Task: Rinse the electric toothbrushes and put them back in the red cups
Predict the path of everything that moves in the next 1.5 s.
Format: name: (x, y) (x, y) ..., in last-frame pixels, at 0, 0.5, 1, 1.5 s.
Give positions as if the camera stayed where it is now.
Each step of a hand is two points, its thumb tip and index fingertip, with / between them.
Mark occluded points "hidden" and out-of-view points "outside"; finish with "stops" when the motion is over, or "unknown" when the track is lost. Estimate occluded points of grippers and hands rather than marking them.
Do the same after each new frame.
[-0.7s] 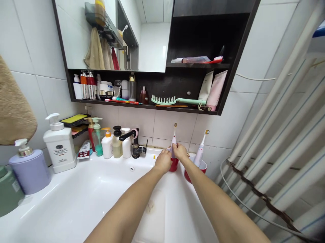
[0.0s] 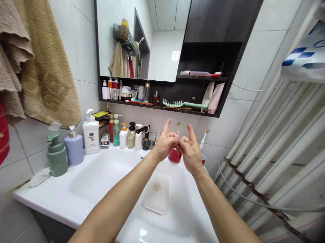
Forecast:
red cup: (203, 161) (203, 161) (194, 167) (161, 184)
pale pink electric toothbrush: (202, 144) (202, 144) (203, 151) (166, 160)
left hand: (178, 141)/(171, 121) (166, 140)/(175, 157) (167, 170)/(167, 179) (169, 164)/(168, 160)
right hand: (181, 141)/(190, 125) (189, 146)/(185, 159) (195, 165)/(196, 166) (164, 182)/(164, 183)

